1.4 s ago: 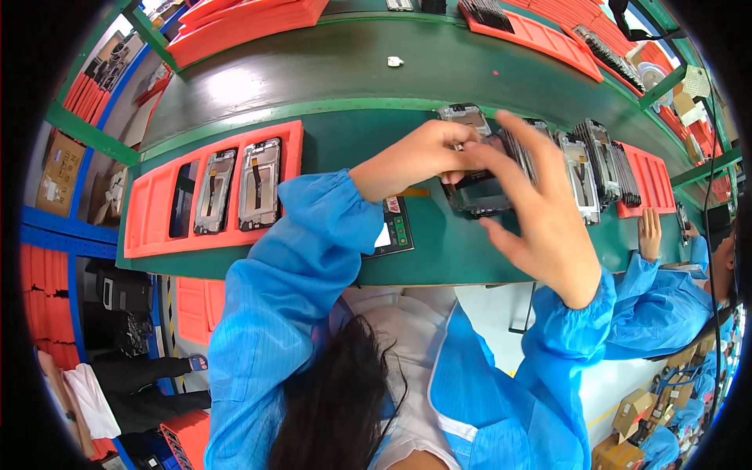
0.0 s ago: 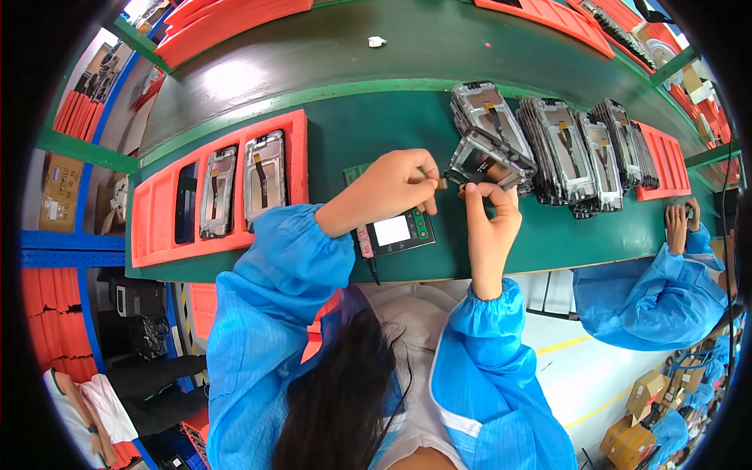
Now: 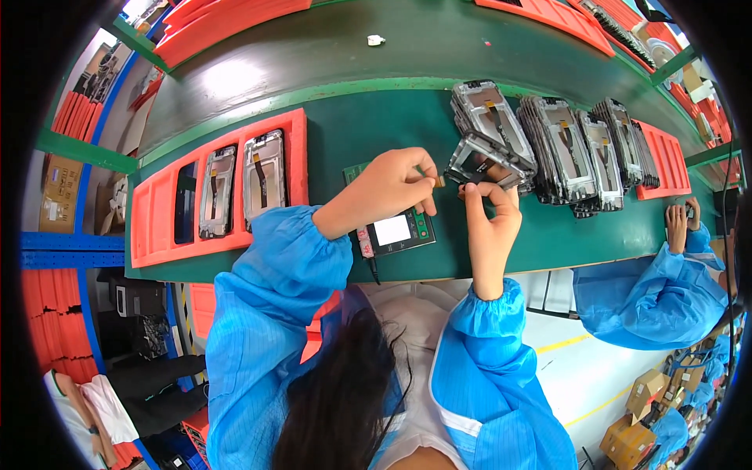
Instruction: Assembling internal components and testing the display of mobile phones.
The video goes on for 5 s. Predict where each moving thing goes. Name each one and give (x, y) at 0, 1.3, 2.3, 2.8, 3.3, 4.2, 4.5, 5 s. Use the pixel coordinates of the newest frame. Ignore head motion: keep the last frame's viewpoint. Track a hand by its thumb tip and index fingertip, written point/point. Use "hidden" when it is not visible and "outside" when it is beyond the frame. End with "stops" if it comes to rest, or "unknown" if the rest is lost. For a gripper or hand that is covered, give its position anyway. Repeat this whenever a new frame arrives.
phone display assembly with metal back: (488, 164) (483, 150) stops
right hand: (471, 183)/(471, 190) (457, 174)/(449, 169) (452, 180)/(448, 175) stops

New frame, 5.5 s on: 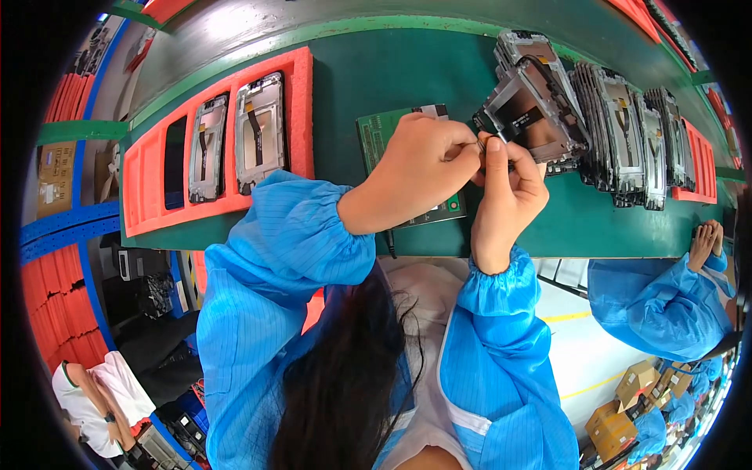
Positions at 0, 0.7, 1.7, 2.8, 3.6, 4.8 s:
phone display assembly with metal back: (530, 113) (530, 113) (455, 120) (448, 96) (454, 106) (451, 105)
left hand: (473, 151)/(462, 165) (472, 146)/(466, 161) (415, 72)/(437, 78) (401, 91)/(436, 76) (405, 108)/(442, 90) (400, 99)/(439, 86)
right hand: (492, 142)/(488, 140) (488, 146)/(490, 142) (496, 154)/(478, 116) (473, 235)/(476, 201) (489, 210)/(485, 201) (487, 209)/(484, 200)

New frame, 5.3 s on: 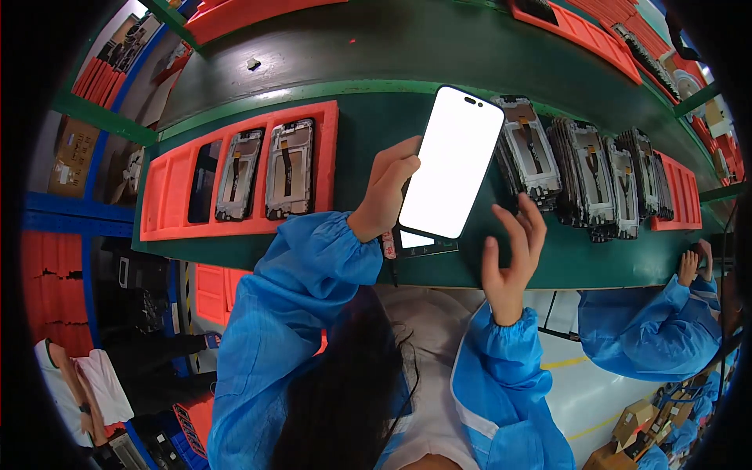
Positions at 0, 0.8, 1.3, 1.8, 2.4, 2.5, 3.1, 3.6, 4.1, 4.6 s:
phone display assembly with metal back: (451, 162) (446, 158) (444, 157) (491, 155) (495, 137) (497, 138) (491, 135) (330, 236) (207, 178) (201, 178)
left hand: (415, 159)/(444, 155) (410, 153)/(439, 149) (410, 150)/(439, 144) (424, 166)/(442, 166) (450, 179)/(459, 172) (448, 182)/(459, 174) (435, 168)/(434, 163) (333, 219)/(341, 188) (205, 172)/(204, 162) (208, 168)/(197, 157)
right hand: (495, 235)/(493, 213) (475, 262)/(464, 244) (476, 256)/(466, 239) (480, 173)/(474, 159) (493, 151)/(474, 150) (496, 154)/(476, 148) (476, 159)/(469, 163) (416, 215)/(384, 196) (518, 220)/(525, 190) (522, 191)/(549, 156)

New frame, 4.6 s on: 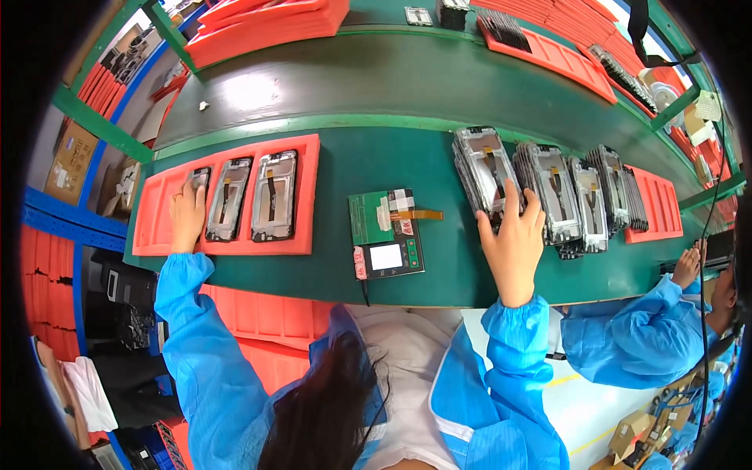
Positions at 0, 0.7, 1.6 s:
phone display assembly with metal back: (490, 169) (477, 229) (482, 199)
left hand: (202, 189)/(193, 176) (497, 216)/(513, 200) (444, 215)/(436, 202)
right hand: (489, 214)/(513, 180) (520, 251)/(495, 207) (472, 230)/(479, 222)

